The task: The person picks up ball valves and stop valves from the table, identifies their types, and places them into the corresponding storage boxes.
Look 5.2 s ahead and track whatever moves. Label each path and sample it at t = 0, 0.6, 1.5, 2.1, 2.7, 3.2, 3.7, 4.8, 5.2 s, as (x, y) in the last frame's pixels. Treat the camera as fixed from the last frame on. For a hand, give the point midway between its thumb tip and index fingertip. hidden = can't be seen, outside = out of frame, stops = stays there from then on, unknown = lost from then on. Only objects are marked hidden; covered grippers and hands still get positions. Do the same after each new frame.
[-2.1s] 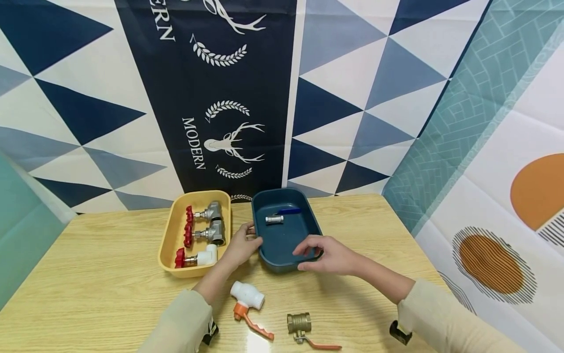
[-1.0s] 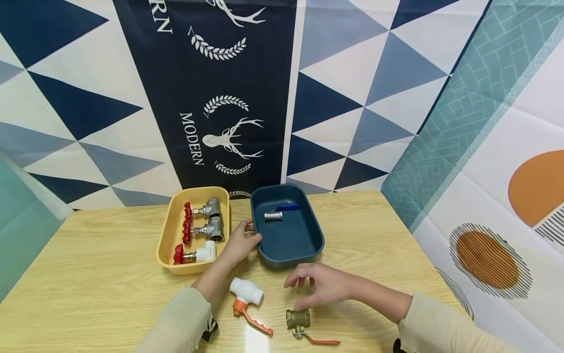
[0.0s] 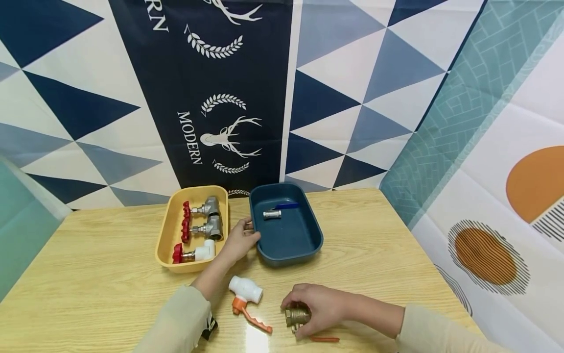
brass ball valve with red lever: (297, 319) (297, 319) (296, 320) (298, 298) (301, 278) (300, 263) (299, 255) (297, 244) (294, 239)
right hand: (298, 323) (298, 326) (297, 325) (299, 302) (303, 283) (302, 267) (300, 258) (299, 246) (296, 242)

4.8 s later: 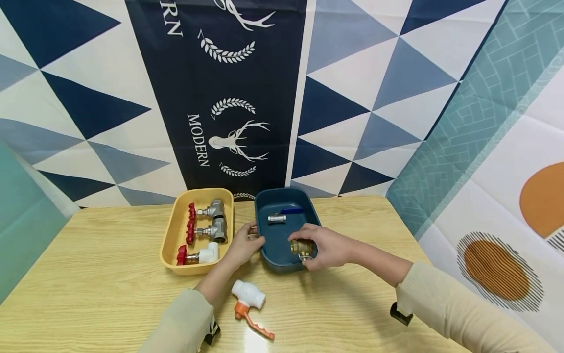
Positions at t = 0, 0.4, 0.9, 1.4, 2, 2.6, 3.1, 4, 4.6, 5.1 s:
brass ball valve with red lever: (302, 249) (299, 244) (297, 240) (296, 237) (293, 234) (290, 234) (288, 233) (285, 232) (283, 233) (280, 233)
right hand: (304, 252) (301, 247) (300, 244) (298, 240) (294, 237) (292, 236) (291, 235) (289, 234) (287, 234) (285, 235)

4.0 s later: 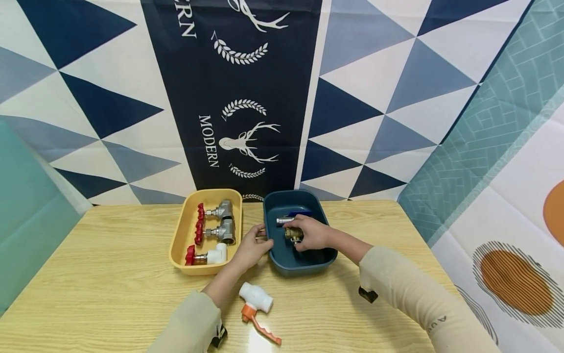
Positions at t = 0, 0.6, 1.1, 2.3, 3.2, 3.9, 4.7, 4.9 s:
left hand: (278, 232) (278, 233) (278, 232) (278, 232) (277, 232) (278, 232) (277, 240) (275, 245)
right hand: (298, 237) (296, 237) (293, 238) (290, 238) (289, 238) (294, 233) (315, 218) (320, 218)

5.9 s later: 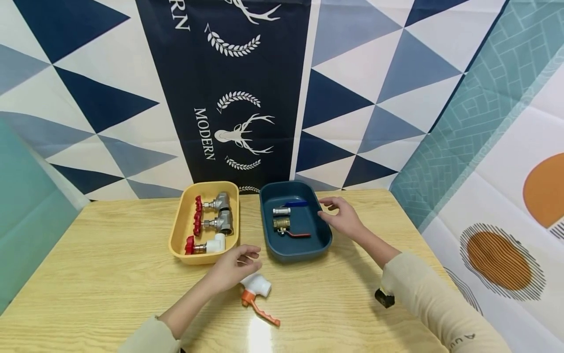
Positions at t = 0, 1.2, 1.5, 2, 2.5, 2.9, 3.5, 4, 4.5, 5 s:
white plastic ball valve with orange lever: (255, 287) (255, 287) (255, 286) (256, 286) (256, 287) (257, 288) (255, 281) (257, 271) (260, 258) (263, 247)
left hand: (270, 257) (268, 276) (268, 282) (267, 290) (267, 289) (267, 290) (268, 287) (270, 275) (273, 262) (277, 250)

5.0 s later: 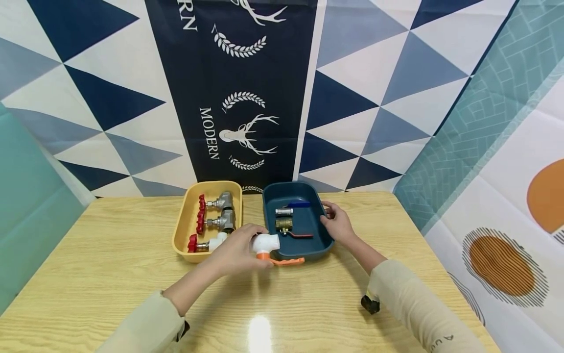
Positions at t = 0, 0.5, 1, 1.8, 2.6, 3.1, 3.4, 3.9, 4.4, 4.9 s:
white plastic ball valve with orange lever: (265, 246) (267, 234) (269, 221) (272, 208) (277, 201) (282, 199) (283, 199) (285, 198) stops
left hand: (280, 249) (280, 237) (283, 222) (286, 210) (289, 202) (294, 201) (295, 200) stops

